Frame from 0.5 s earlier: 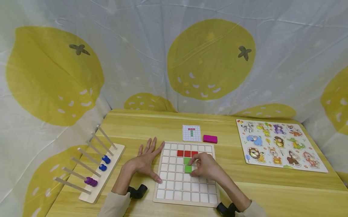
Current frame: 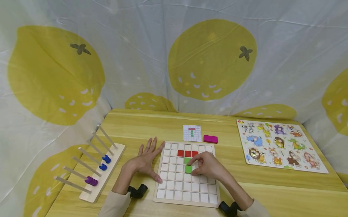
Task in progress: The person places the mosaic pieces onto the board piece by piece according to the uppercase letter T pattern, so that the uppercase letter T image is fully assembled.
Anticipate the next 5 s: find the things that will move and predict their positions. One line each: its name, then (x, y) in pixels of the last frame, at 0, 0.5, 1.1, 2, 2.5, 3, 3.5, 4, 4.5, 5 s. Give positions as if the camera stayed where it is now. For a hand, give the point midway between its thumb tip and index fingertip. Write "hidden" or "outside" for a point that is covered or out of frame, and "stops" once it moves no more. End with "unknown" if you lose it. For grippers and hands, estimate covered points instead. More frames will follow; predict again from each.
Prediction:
right hand: (186, 171) (184, 171) (184, 170) (218, 172) (221, 177) (221, 179) stops

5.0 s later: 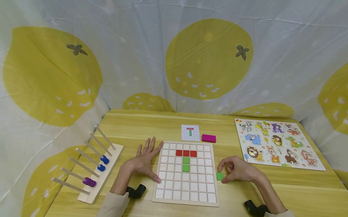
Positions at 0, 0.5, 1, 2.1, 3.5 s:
green square mosaic tile: (220, 176) (221, 175) (211, 169) (186, 176) hidden
right hand: (218, 178) (219, 177) (207, 170) (183, 179) unknown

